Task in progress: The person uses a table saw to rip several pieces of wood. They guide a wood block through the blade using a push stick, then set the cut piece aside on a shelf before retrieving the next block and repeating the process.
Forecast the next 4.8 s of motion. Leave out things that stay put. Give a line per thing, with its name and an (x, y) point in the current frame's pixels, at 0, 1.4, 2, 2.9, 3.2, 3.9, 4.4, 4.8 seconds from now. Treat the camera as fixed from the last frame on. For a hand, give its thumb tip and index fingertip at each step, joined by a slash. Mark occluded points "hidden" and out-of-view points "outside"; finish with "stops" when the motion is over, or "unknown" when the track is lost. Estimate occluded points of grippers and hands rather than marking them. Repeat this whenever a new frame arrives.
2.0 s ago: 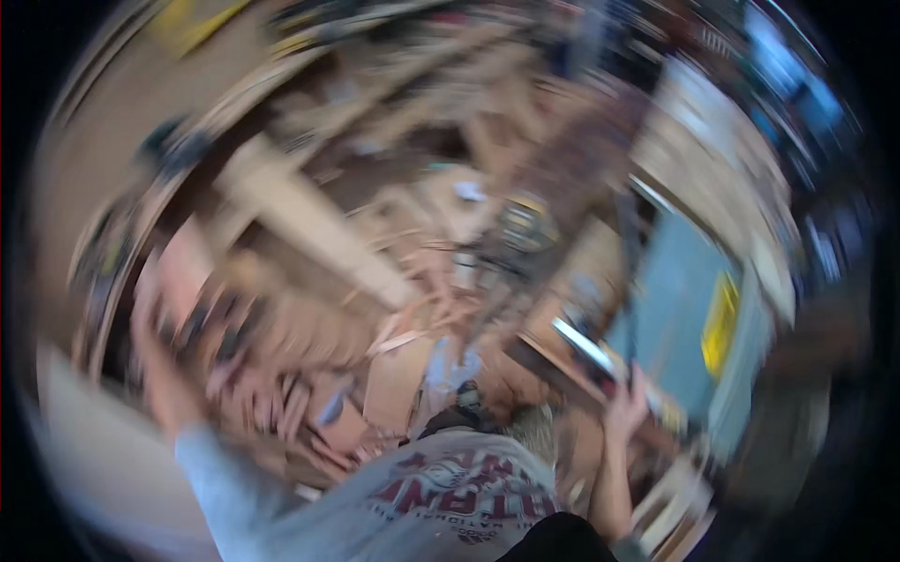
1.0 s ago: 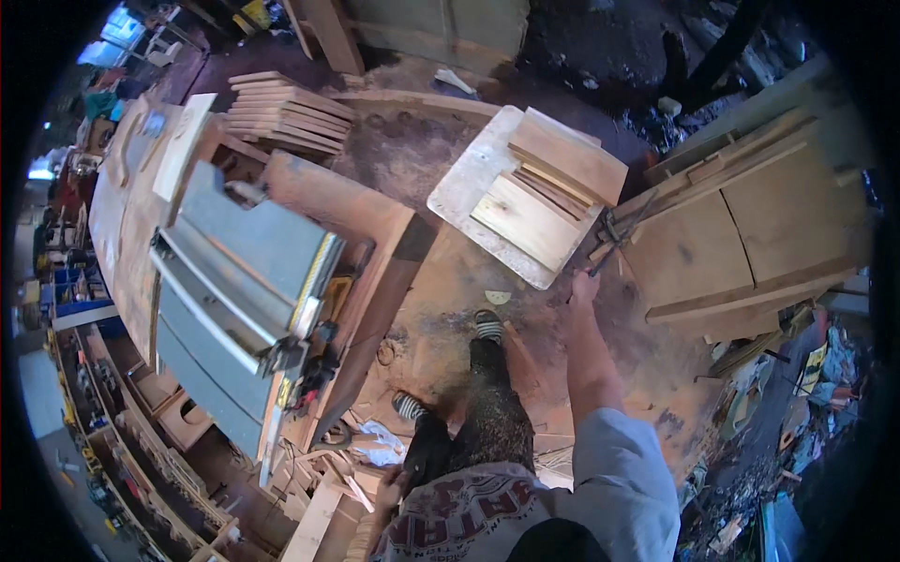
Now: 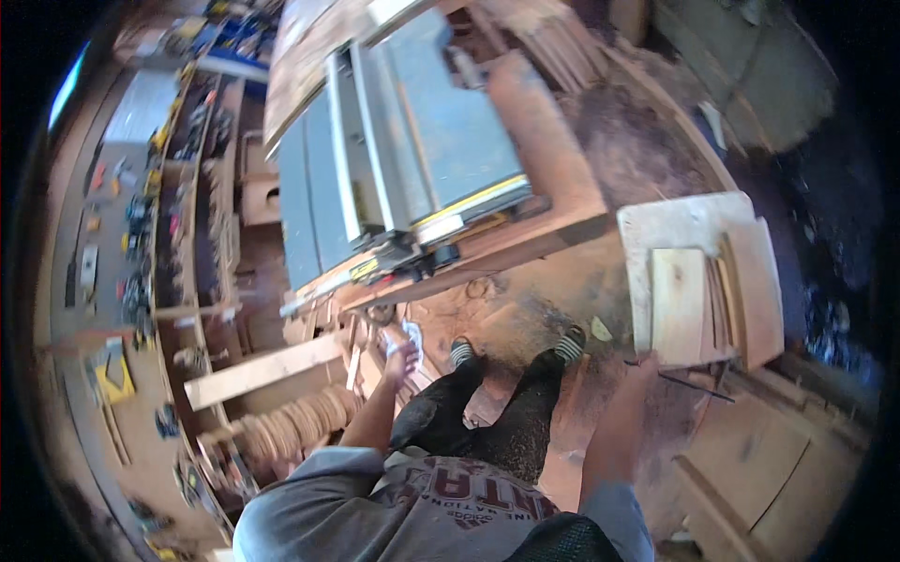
black push stick: (682, 381) (438, 389) (442, 327) (436, 299) (423, 296) (359, 286) (348, 258) (343, 222)
pale wood block: (678, 306) (386, 297) (389, 244) (385, 218) (375, 209) (330, 192) (328, 170) (326, 152)
left hand: (403, 342)/(414, 344) (374, 327)/(379, 303) (374, 331)/(350, 268) (372, 302)/(346, 245) (367, 289)/(343, 233) (358, 253)/(337, 202) (352, 229)/(333, 182) (349, 209)/(329, 165)
right hand: (656, 347)/(648, 342) (403, 370)/(416, 368) (415, 312)/(415, 306) (412, 288)/(410, 285) (403, 286)/(401, 286) (375, 389)/(373, 349) (366, 343)/(356, 298) (365, 314)/(350, 262)

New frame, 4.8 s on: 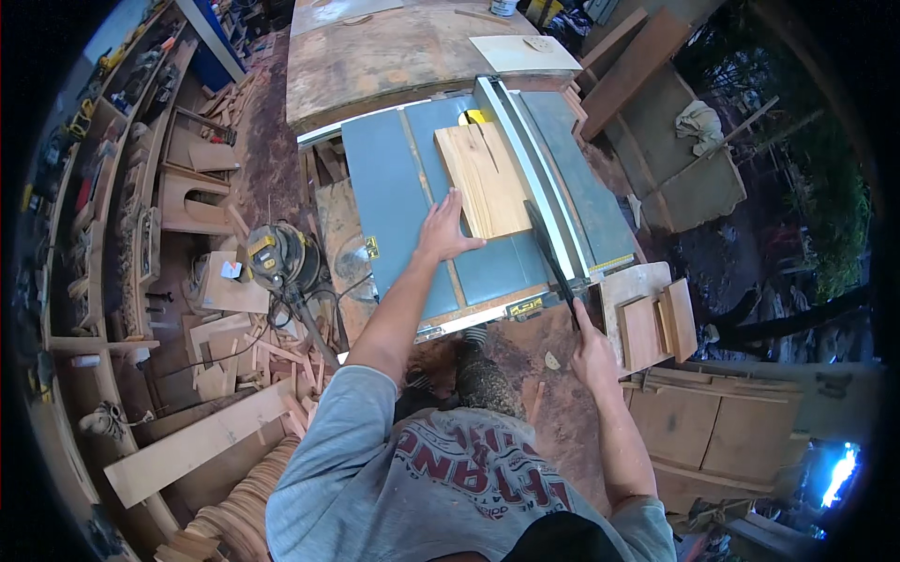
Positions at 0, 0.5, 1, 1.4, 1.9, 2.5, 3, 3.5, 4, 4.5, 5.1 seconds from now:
black push stick: (553, 263) (540, 227) (531, 202) (519, 163) (550, 149) (597, 252) (576, 306) (569, 310) (556, 272) (542, 236) (525, 191)
pale wood block: (482, 178) (472, 153) (459, 133) (458, 154) (500, 278) (522, 260) (511, 235) (504, 211) (493, 183) (483, 157) (465, 131)
narrow wood strip: hidden hidden (487, 129) (472, 103) (444, 62) stops
left hand: (483, 244)/(454, 189) (474, 218)/(446, 166) (463, 193)/(444, 145) (462, 213)/(443, 163) (502, 352)/(486, 298) (529, 331)/(512, 277) (520, 302)/(503, 247) (513, 278)/(495, 225) (502, 250)/(483, 199) (492, 220)/(471, 176) (479, 182)/(463, 147)
right hand: (584, 342)/(581, 299) (572, 303)/(568, 263) (561, 275)/(556, 231) (549, 213)/(539, 178) (572, 213)/(574, 177) (616, 334)/(623, 298) (610, 382)/(608, 343) (597, 385)/(595, 347) (585, 353)/(582, 306) (571, 317)/(568, 269) (549, 260)/(544, 217)

